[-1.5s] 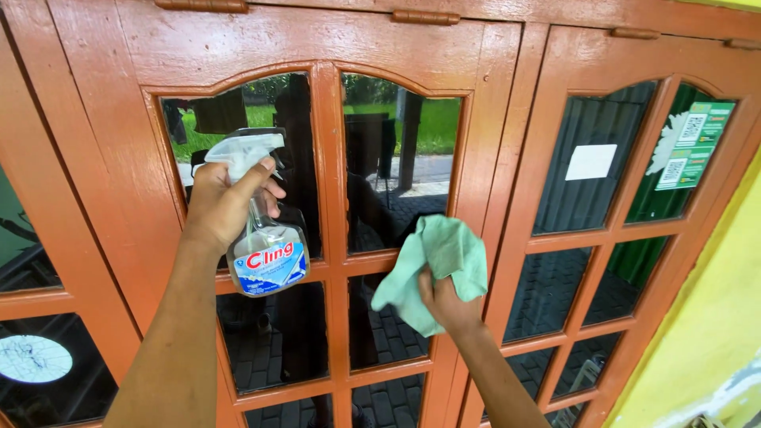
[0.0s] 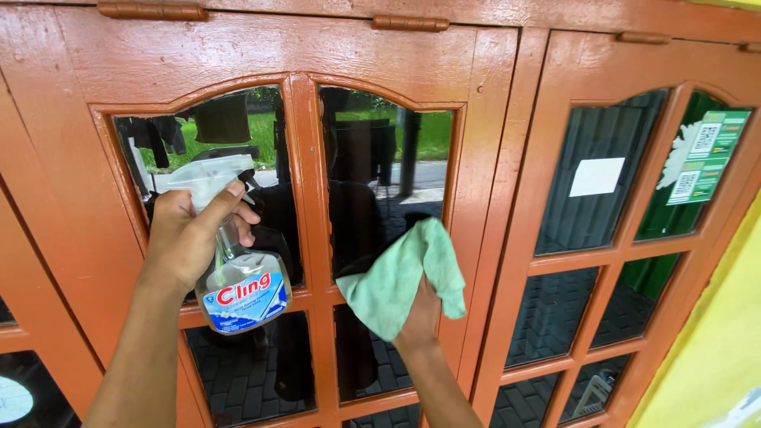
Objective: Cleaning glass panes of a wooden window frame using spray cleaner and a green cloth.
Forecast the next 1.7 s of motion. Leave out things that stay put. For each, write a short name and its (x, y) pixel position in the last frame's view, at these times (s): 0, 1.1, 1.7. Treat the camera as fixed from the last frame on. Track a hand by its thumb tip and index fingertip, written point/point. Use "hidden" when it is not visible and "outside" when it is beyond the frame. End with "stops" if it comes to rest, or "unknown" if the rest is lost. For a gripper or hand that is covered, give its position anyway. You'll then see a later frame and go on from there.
green cloth: (404, 276) (366, 186) (394, 278)
right hand: (372, 275)/(397, 258) (362, 194)/(359, 163) (377, 288)/(374, 256)

